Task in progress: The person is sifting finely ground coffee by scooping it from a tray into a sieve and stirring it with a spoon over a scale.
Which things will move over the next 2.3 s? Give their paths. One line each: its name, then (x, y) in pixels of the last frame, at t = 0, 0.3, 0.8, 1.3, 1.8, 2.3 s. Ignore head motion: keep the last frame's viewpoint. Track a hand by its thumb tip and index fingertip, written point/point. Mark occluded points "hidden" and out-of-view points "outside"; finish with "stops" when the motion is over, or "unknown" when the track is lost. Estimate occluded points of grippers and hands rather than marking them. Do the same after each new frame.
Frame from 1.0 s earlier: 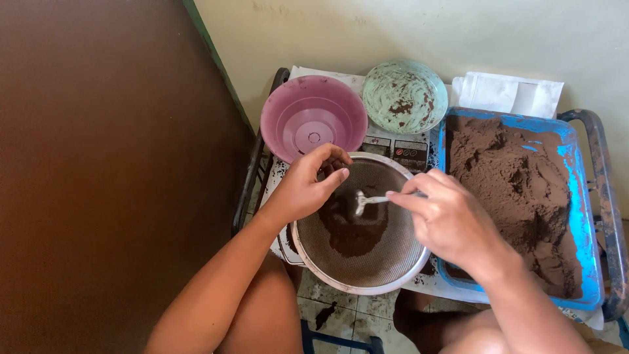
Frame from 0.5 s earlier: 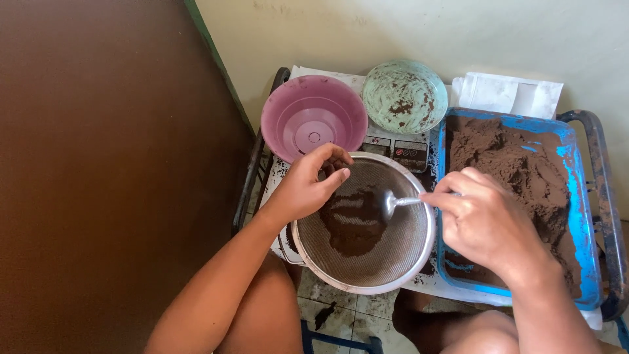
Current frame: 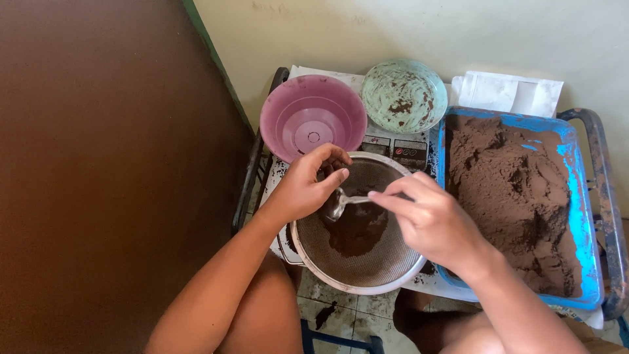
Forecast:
metal spoon: (350, 201) (366, 205) (405, 211) (361, 225) (379, 204) (391, 207)
right hand: (390, 200)/(372, 196) (408, 200)/(387, 205) (452, 203)/(422, 205) (399, 216)/(375, 217) (426, 200)/(397, 199) (432, 199)/(409, 200)

